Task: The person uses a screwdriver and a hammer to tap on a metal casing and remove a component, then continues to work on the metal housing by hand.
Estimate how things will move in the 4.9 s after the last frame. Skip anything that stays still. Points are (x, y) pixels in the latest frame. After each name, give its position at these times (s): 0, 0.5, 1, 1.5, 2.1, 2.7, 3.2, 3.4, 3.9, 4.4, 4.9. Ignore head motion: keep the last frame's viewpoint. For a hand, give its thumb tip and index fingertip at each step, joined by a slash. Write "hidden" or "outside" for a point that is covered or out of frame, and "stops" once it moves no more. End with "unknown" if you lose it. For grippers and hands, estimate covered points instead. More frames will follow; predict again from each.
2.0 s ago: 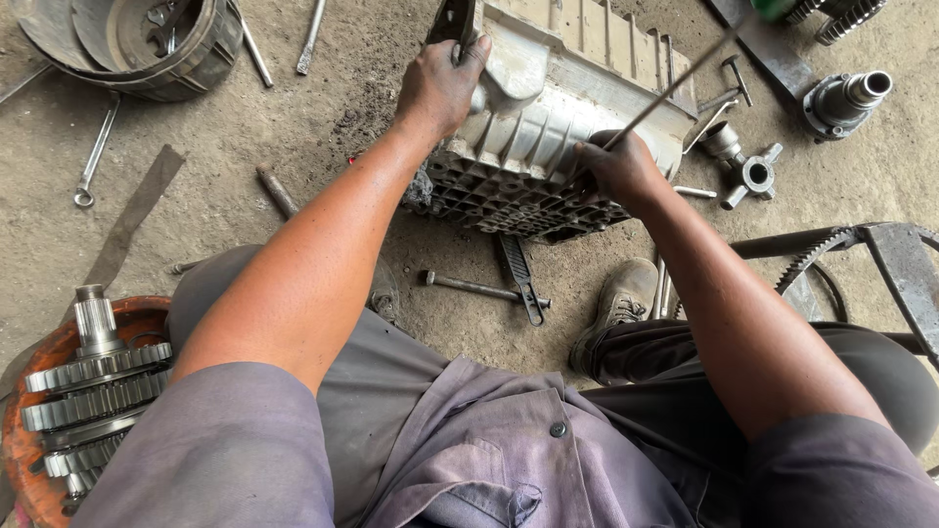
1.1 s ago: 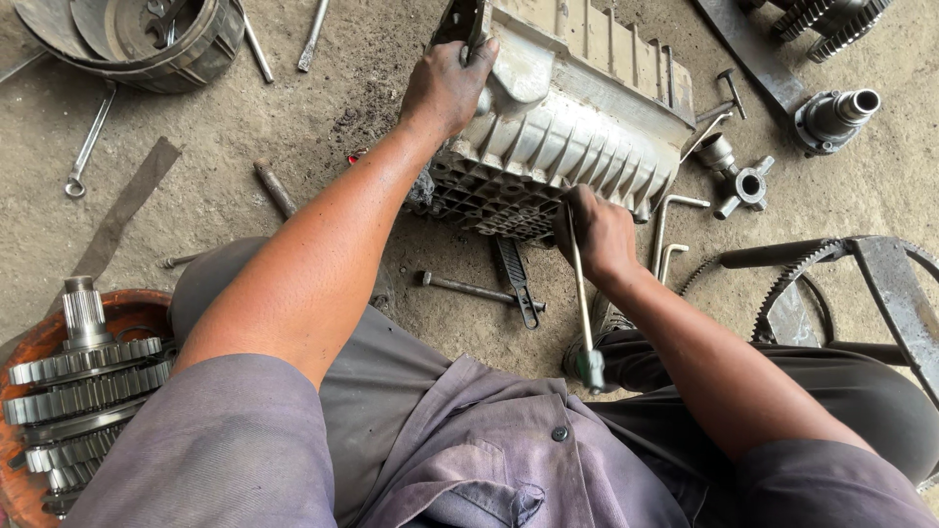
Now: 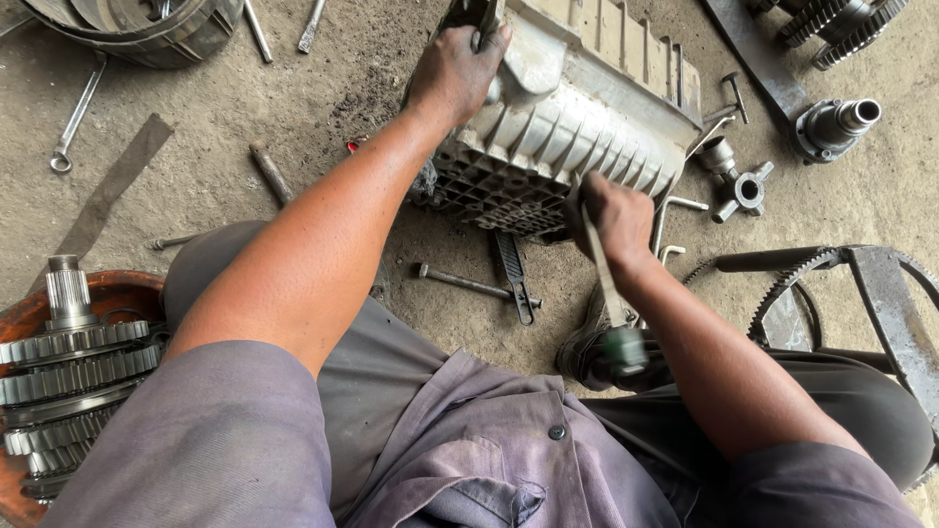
long green-handled screwdriver: (606, 282) (552, 274) (531, 291) (554, 287) (685, 212) (685, 138) (674, 104) (653, 112) (687, 99) (732, 161) (709, 197)
ribbed silver metal casing: (559, 120) (559, 120) (557, 119) (556, 119) (553, 117) (525, 122) (525, 126) (527, 125) (549, 123) (584, 114) (578, 114)
left hand: (501, 33)/(485, 73) (505, 33)/(487, 65) (504, 34)/(486, 69) (502, 34)/(484, 69) (484, 29)/(470, 57) (422, 80)/(419, 116) (415, 101)/(420, 115) (420, 102)/(420, 117) (459, 63)/(447, 96) (507, 28)/(492, 61) (510, 21)/(490, 59)
right hand: (577, 184)/(587, 207) (568, 186)/(580, 202) (569, 204)/(568, 206) (575, 196)/(572, 194) (576, 174)/(573, 183) (556, 160)/(554, 174) (553, 161)/(550, 173) (553, 168)/(551, 166) (616, 159)/(614, 167) (647, 165)/(638, 174) (634, 170)/(625, 169)

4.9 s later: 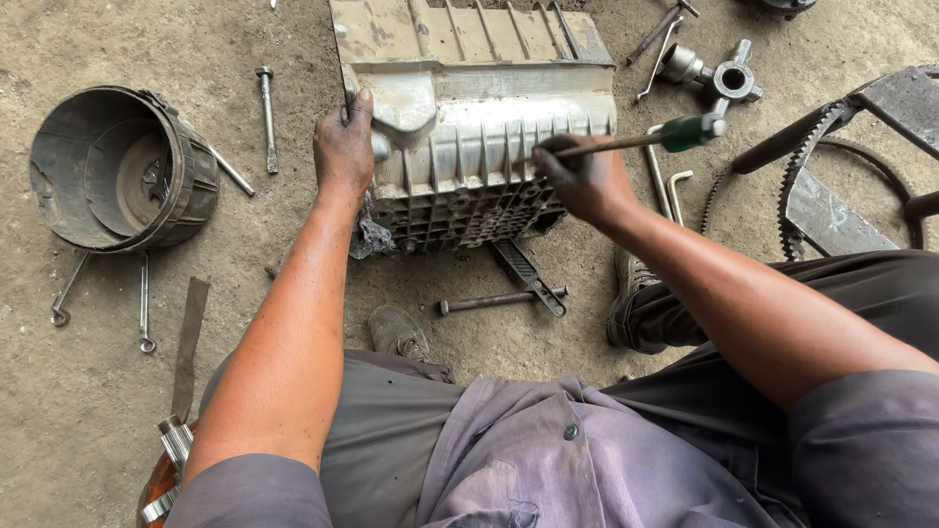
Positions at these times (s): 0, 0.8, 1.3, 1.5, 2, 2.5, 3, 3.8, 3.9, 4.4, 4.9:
long green-handled screwdriver: (628, 142) (601, 87) (603, 81) (586, 98) (604, 122) (607, 171) (610, 171) (587, 204) (596, 210) (587, 233) (554, 274)
left hand: (365, 90)/(374, 124) (356, 88)/(367, 118) (351, 88)/(361, 118) (350, 87)/(360, 115) (340, 84)/(352, 115) (340, 79)/(352, 109) (339, 78)/(337, 97) (343, 84)/(351, 115) stops
right hand: (539, 154)/(535, 156) (531, 137)/(529, 147) (528, 127)/(523, 139) (528, 138)/(523, 150) (521, 157)/(517, 163) (517, 164)/(514, 172) (513, 172)/(513, 180) (508, 202)/(503, 201) (509, 200)/(504, 200) (515, 184)/(515, 192) (509, 202)/(521, 213)

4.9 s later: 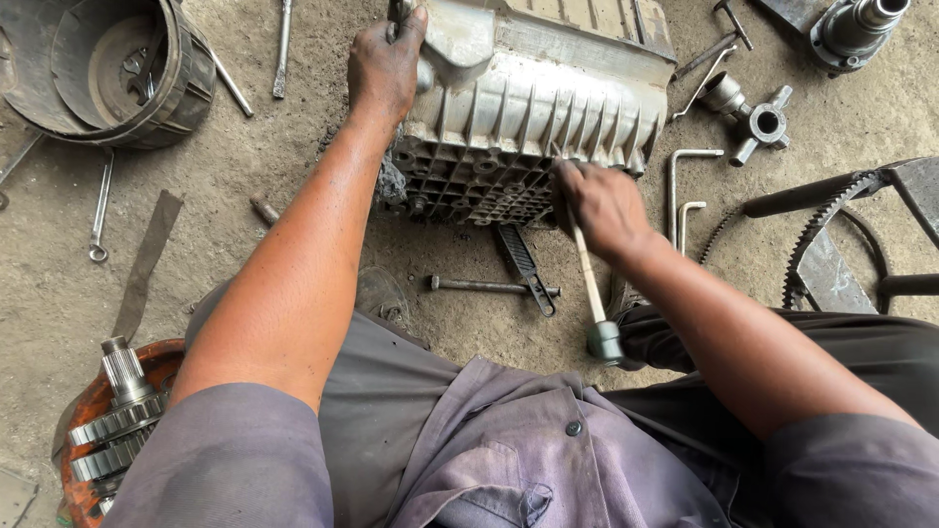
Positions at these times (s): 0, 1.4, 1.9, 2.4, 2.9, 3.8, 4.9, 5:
long green-handled screwdriver: (584, 261) (550, 261) (549, 270) (556, 259) (597, 223) (663, 184) (665, 173) (669, 164)
left hand: (418, 15)/(416, 55) (422, 17)/(424, 60) (423, 14)/(422, 54) (424, 16)/(425, 57) (432, 15)/(424, 61) (428, 10)/(413, 12) (422, 13)/(413, 22) (422, 16)/(417, 30)
right hand: (557, 179)/(566, 193) (558, 185)/(563, 182) (559, 181)/(556, 169) (562, 183)/(566, 180) (567, 153)/(570, 173) (569, 144)/(566, 153) (578, 136)/(572, 145) (570, 140)/(569, 149)

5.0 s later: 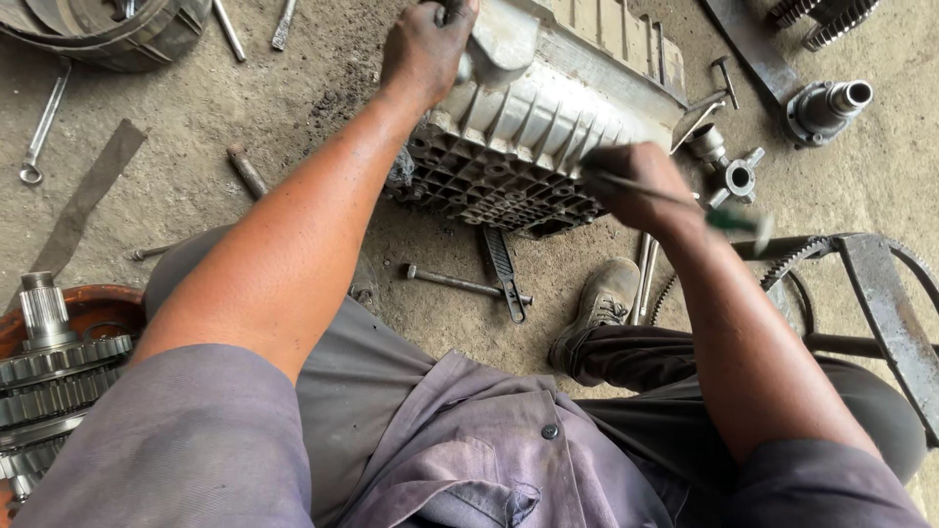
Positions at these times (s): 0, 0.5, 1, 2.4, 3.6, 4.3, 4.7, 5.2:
long green-handled screwdriver: (675, 199) (668, 179) (664, 219) (704, 161) (723, 159) (725, 143) (719, 137) (745, 143)
left hand: (468, 3)/(454, 15) (474, 0)/(460, 15) outside/(442, 6) (474, 7)/(450, 35) stops
right hand: (587, 158)/(583, 167) (582, 177)/(577, 180) (587, 157)/(582, 160) (588, 159)/(585, 155) (598, 152)/(583, 147) (597, 146)/(582, 149) (600, 145)/(587, 146) (613, 138)/(594, 145)

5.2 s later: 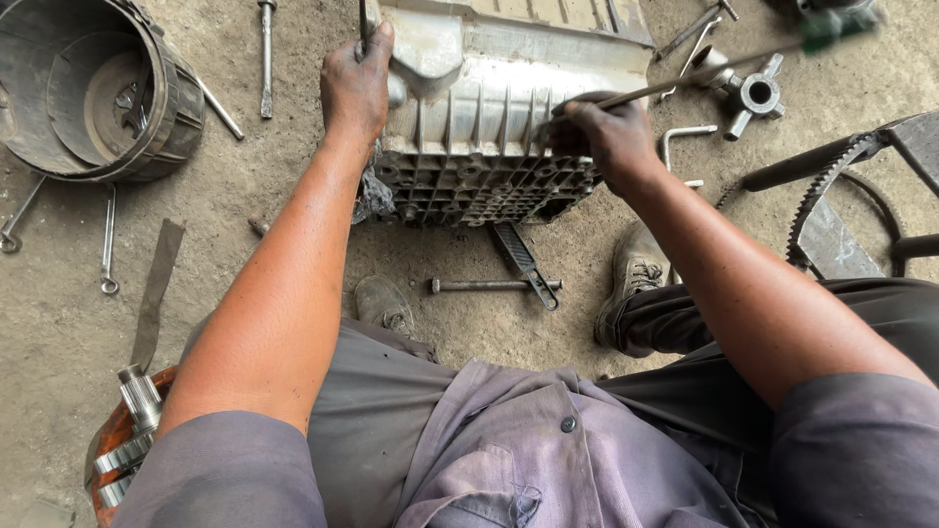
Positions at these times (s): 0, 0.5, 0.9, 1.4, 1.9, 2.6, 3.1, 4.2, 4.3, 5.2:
long green-handled screwdriver: (710, 70) (705, 67) (651, 53) (694, 64) (701, 88) (668, 62) (667, 58) (649, 90) (657, 84) (667, 55)
right hand: (568, 109)/(554, 121) (563, 114)/(552, 123) (560, 128)/(552, 138) (560, 123)/(548, 126) (574, 121)/(562, 123) (566, 118)/(562, 129) (567, 115)/(565, 126) (559, 142)/(547, 139) (562, 134)/(554, 132) (570, 127)/(566, 129)

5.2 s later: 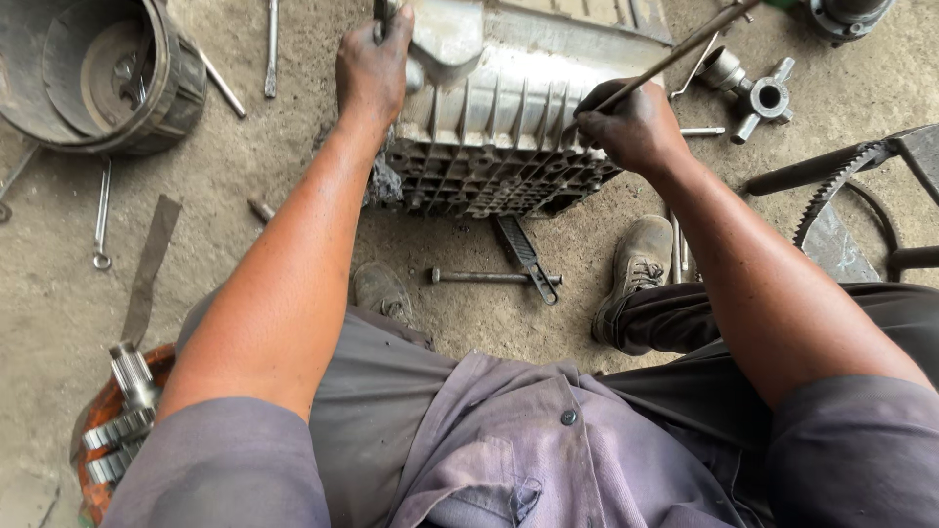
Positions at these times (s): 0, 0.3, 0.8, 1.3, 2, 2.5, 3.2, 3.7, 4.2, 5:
long green-handled screwdriver: (684, 51) (676, 59) (681, 85) (678, 59) (698, 70) (708, 45) (677, 56) (667, 65) (669, 64) (674, 138)
right hand: (581, 120)/(576, 122) (581, 123)/(574, 129) (579, 128)/(574, 141) (580, 114)/(577, 126) (575, 130)/(572, 138) (581, 113)/(577, 115) (574, 123)/(572, 125) (571, 130)/(567, 136) (571, 132)/(570, 142) (561, 134)/(557, 142)

